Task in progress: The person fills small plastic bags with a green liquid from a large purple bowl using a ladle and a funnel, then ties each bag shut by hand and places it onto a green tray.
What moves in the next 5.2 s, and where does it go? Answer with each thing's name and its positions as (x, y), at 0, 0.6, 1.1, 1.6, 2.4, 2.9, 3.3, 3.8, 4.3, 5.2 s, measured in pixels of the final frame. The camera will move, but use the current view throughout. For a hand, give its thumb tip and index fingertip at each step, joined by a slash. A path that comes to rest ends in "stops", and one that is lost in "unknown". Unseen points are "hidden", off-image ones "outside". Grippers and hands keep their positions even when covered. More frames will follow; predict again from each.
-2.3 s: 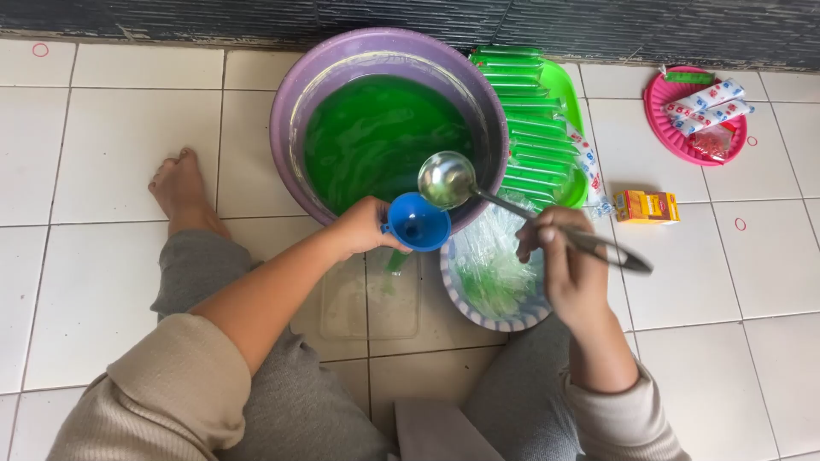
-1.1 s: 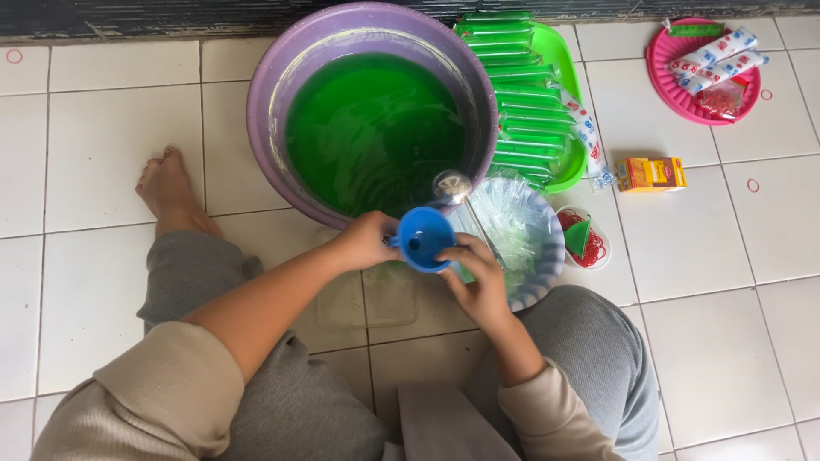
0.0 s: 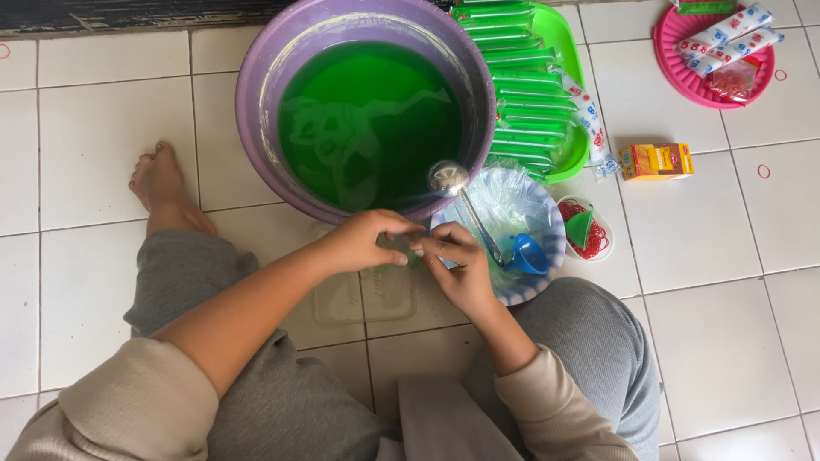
narrow plastic bag: (413, 254) (450, 308) (401, 232) (432, 254) (492, 231) (468, 245) (455, 247) (460, 270) (427, 265) (430, 236)
red rubber band: hidden hidden hidden hidden hidden hidden hidden (449, 294) (440, 292) (427, 290)
left hand: (407, 261)/(423, 231) (474, 288)/(479, 293) (409, 212)/(401, 208) (437, 221)/(444, 225) (484, 257)/(496, 273) (462, 257)/(473, 271) (459, 245)/(475, 256) (450, 262)/(448, 274) (415, 269)/(405, 286) (424, 274)/(416, 293)
right hand: (419, 248)/(414, 243) (452, 323)/(411, 298) (407, 258)/(416, 218) (414, 269)/(406, 262) (588, 197)/(591, 194) (595, 193)/(597, 191) (552, 220)/(531, 222) (452, 350)/(459, 334) (419, 347)/(409, 285) (418, 335)/(423, 326)

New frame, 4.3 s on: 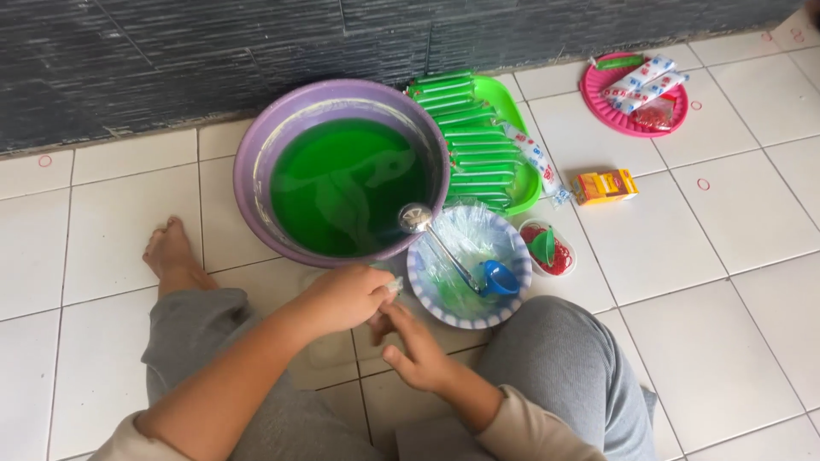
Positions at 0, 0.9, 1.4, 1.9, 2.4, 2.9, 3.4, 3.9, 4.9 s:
narrow plastic bag: (393, 287) (391, 260) (368, 343) (402, 311) (385, 321) (382, 327) (391, 313) (397, 321) (416, 269)
red rubber band: (406, 308) (400, 312) (397, 309) (395, 307) (393, 304) (386, 305) hidden hidden hidden
left hand: (383, 290)/(377, 307) (390, 293)/(385, 310) (401, 314)/(393, 335) (397, 308)/(384, 322) (383, 285)/(393, 302) (383, 288)/(389, 297) (389, 311)/(392, 305) (388, 318)/(387, 320) (419, 267)/(414, 250)
right hand: (387, 352)/(376, 302) (395, 353)/(399, 345) (405, 311)/(400, 312) (448, 282)/(409, 287) (431, 301)/(403, 315) (409, 305)/(391, 297) (397, 317)/(396, 311) (399, 317)/(397, 319) (410, 295)/(417, 276)

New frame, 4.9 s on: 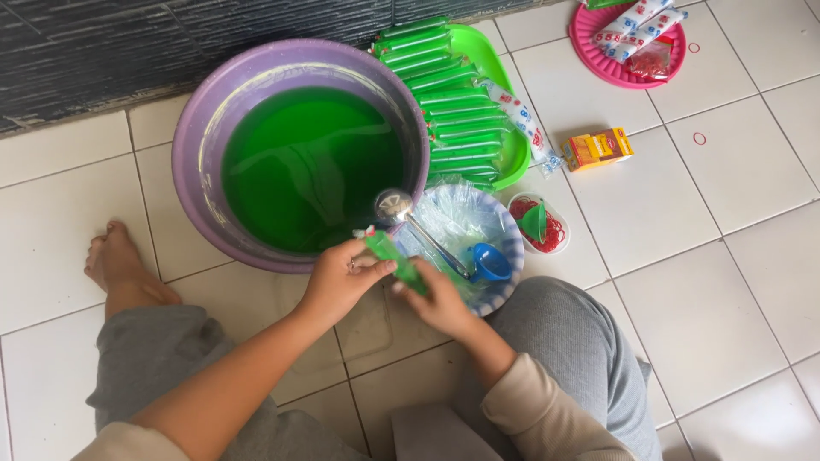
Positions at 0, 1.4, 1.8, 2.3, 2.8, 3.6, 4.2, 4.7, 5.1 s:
metal ladle: (420, 229) (420, 229) (420, 229) (420, 229) (420, 229) (420, 229) (426, 224) (389, 201) (398, 198)
blue funnel: (489, 262) (489, 262) (489, 262) (489, 258) (438, 235) (381, 268) (333, 277) (352, 293) (360, 277)
narrow plastic bag: hidden (457, 202) (405, 267) (403, 267) (383, 276) hidden hidden hidden (341, 321)
left hand: (399, 264)/(391, 243) (356, 258)/(365, 247) (415, 283)/(416, 234) (392, 271)/(399, 262) (390, 285)/(384, 268) (374, 286)/(368, 272) (321, 294)/(312, 295) (335, 303)/(321, 303) (346, 307)/(323, 300)
right hand: (391, 289)/(397, 267) (460, 205)/(460, 206) (392, 267)/(404, 261) (425, 282)/(426, 256) (451, 255)/(446, 255) (390, 291)/(382, 287) (463, 240)/(457, 240) (386, 214)/(390, 213) (434, 179)/(421, 197)

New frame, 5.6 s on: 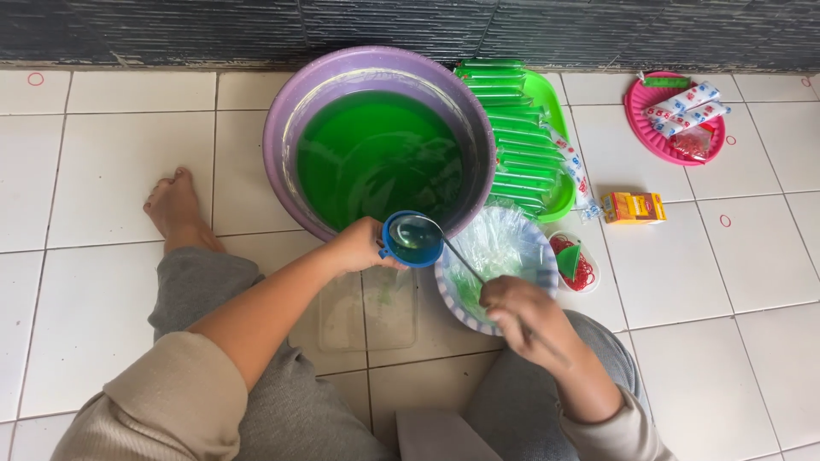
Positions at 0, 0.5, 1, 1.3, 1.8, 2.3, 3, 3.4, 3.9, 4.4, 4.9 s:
metal ladle: (464, 261) (466, 204) (475, 202) (485, 222) (484, 199) (453, 209) (468, 239) (490, 231) (482, 242) (490, 246) (497, 248)
blue funnel: (411, 242) (405, 251) (408, 264) (407, 239) (403, 226) (399, 242) (402, 235) (400, 232) (397, 209) (403, 211) (396, 214)
narrow plastic bag: (386, 282) (381, 287) (381, 296) (391, 275) (394, 270) (381, 279) (385, 274) (386, 269) (381, 263) stops
left hand: (411, 268)/(391, 262) (400, 284)/(389, 275) (399, 295)/(391, 285) (408, 268)/(400, 262) (402, 261)/(395, 252) (396, 272)/(387, 264) (401, 265)/(391, 254) (398, 262)/(393, 250) (399, 235)/(391, 234) (399, 234)/(382, 236) (392, 236)/(372, 242)
right hand: (482, 312)/(479, 310) (475, 216)/(472, 221) (519, 199)/(503, 214) (539, 231)/(518, 244) (532, 246)/(511, 246) (483, 206)/(472, 210) (501, 283)/(492, 284) (567, 255)/(543, 253) (516, 282)/(507, 273) (511, 288)/(483, 272) (460, 273)/(443, 277)

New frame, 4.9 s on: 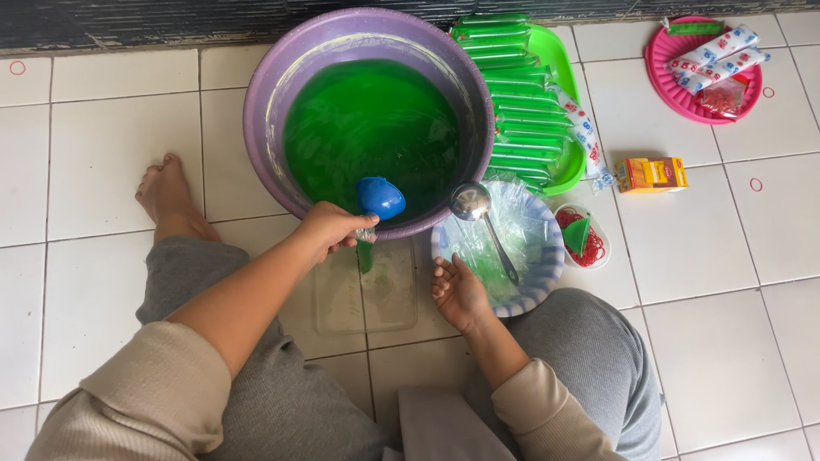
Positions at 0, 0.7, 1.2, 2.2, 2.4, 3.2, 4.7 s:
blue funnel: (379, 199) (384, 195) (424, 212) (479, 249) (492, 278) stops
narrow plastic bag: (365, 252) (366, 252) (373, 258) (374, 247) (390, 253) (407, 268) hidden
left hand: (378, 221)/(359, 227) (382, 215)/(366, 221) (395, 239)/(394, 228) (382, 228)/(377, 218) (398, 258)/(394, 244) (423, 289)/(418, 289) (428, 277)/(427, 286)
right hand: (457, 255)/(438, 260) (449, 257)/(438, 263) (444, 231)/(442, 223) (452, 273)/(443, 264) (399, 252)/(394, 233) (410, 264)/(404, 259) (433, 250)/(412, 265)

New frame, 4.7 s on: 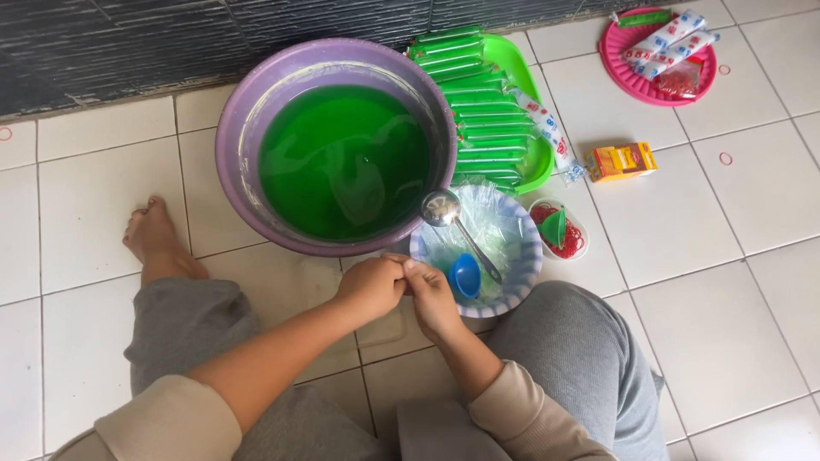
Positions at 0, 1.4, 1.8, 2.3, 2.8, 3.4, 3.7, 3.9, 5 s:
narrow plastic bag: hidden (443, 271) (429, 270) (423, 271) (426, 258) (418, 264) (489, 311) (414, 260) (444, 297)
red rubber band: hidden hidden hidden hidden hidden (420, 308) (413, 283) (409, 269) hidden
left hand: (404, 279)/(405, 288) (438, 282)/(442, 300) (424, 279)/(431, 296) (423, 266)/(432, 281) (427, 254)/(435, 268) (417, 270)/(417, 282) (444, 243)/(444, 267) (409, 254)/(401, 266) (407, 255)/(412, 266)
right hand: (404, 252)/(386, 269) (547, 203)/(548, 193) (539, 224)/(539, 218) (543, 218)/(543, 222) (550, 207)/(534, 218) (429, 350)/(444, 338) (403, 286)/(411, 257) (401, 301)/(404, 297) (381, 285)/(386, 271)

